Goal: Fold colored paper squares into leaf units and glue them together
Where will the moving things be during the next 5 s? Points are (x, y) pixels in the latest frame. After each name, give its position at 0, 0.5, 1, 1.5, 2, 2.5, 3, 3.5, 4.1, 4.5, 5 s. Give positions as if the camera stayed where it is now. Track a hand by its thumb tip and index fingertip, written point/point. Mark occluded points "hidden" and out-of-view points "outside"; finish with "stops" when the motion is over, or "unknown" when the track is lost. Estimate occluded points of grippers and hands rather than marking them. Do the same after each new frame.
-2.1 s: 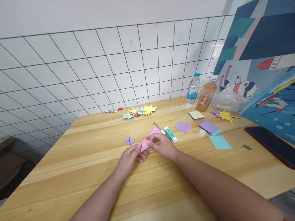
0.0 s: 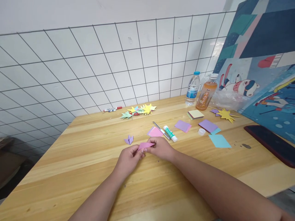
pink origami paper: (145, 146) (142, 146) (142, 142) (143, 140) (141, 143) (141, 140) (142, 144) (141, 143) (143, 141) stops
left hand: (144, 150)/(145, 153) (141, 149)/(140, 155) (140, 147)/(140, 151) (139, 144)/(141, 146) (137, 142)/(140, 144) (137, 142)/(142, 144) (142, 146)/(143, 143) (141, 146)/(142, 141) (143, 147)/(145, 145) (145, 149)/(145, 151) (144, 147)/(145, 150)
right hand: (144, 150)/(148, 150) (145, 146)/(148, 146) (148, 141)/(152, 141) (149, 138)/(153, 140) (147, 142)/(150, 142) (148, 139)/(150, 140) (148, 141)/(149, 139) (147, 152)/(141, 149) (146, 144)/(148, 144) (146, 143)/(147, 144) (147, 142)/(149, 142)

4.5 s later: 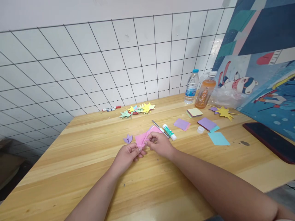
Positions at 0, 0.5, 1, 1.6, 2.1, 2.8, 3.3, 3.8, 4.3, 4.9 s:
pink origami paper: (141, 139) (142, 138) (140, 141) (141, 141) (140, 141) (146, 142) (147, 141) (146, 143) (148, 146) (148, 149)
left hand: (145, 148)/(144, 150) (143, 146)/(144, 149) (145, 148)/(145, 150) (145, 147)/(144, 149) (143, 147)/(143, 147) (143, 147)/(142, 149) (136, 141)/(135, 144) (142, 145)/(142, 149) (145, 148)/(145, 150) (144, 148)/(144, 151)
right hand: (145, 142)/(147, 143) (146, 140)/(148, 141) (144, 144)/(146, 144) (142, 147)/(144, 146) (144, 142)/(149, 142) (147, 146)/(145, 135) (147, 146)/(145, 136) (146, 147)/(144, 138) (145, 148)/(143, 142) (148, 146)/(143, 143)

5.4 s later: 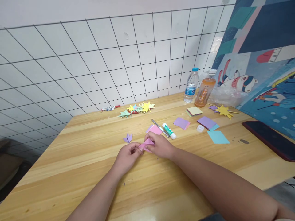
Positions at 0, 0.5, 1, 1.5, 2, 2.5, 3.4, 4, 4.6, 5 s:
right hand: (147, 147)/(146, 142) (151, 144)/(142, 146) (151, 144)/(144, 146) (151, 144)/(145, 145) (149, 144)/(145, 146) (151, 143)/(146, 144) (151, 140)/(144, 138) (145, 145)/(144, 147) (146, 144)/(147, 145) (144, 140)/(144, 141)

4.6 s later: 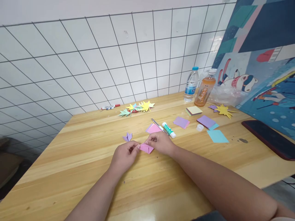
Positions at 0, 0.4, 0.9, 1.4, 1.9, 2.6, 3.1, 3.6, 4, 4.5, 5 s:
pink origami paper: (147, 148) (141, 142) (146, 153) (145, 153) (141, 146) (141, 147) (142, 151) (135, 146) (141, 150) (141, 150) (141, 148)
left hand: (140, 146)/(140, 150) (141, 143)/(143, 147) (145, 150)/(144, 156) (146, 149)/(144, 157) (141, 142)/(143, 146) (141, 143)/(142, 145) (141, 143)/(141, 145) (132, 138)/(133, 138) (140, 142)/(141, 143) (136, 140)/(136, 141) (142, 144)/(141, 148)
right hand: (146, 142)/(146, 144) (144, 138)/(144, 140) (144, 143)/(141, 145) (143, 143)/(144, 144) (144, 143)/(142, 143) (143, 145)/(143, 146) (143, 147)/(142, 148) (144, 146)/(146, 148) (143, 148)/(144, 149) (142, 149)/(145, 150) (142, 146)/(144, 149)

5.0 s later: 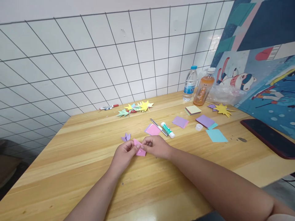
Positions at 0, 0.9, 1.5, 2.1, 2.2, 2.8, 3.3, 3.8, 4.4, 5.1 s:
pink origami paper: (140, 149) (138, 143) (137, 141) (138, 141) (139, 141) (140, 142) (140, 140) (139, 141) (137, 143) (137, 144)
right hand: (141, 147)/(143, 149) (147, 145)/(139, 146) (142, 145)/(141, 144) (143, 142)/(143, 142) (144, 143)/(143, 140) (141, 145)/(143, 145) (141, 143)/(145, 144) (141, 142)/(143, 144) (141, 145)/(143, 147) (142, 145)/(143, 147)

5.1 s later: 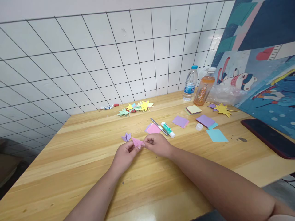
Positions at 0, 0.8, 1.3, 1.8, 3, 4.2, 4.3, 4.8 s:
right hand: (143, 144)/(143, 147) (145, 138)/(145, 141) (145, 138)/(145, 141) (142, 147)/(143, 145) (144, 145)/(144, 144) (146, 142)/(147, 142) (145, 143)/(146, 143) (145, 145)/(146, 145)

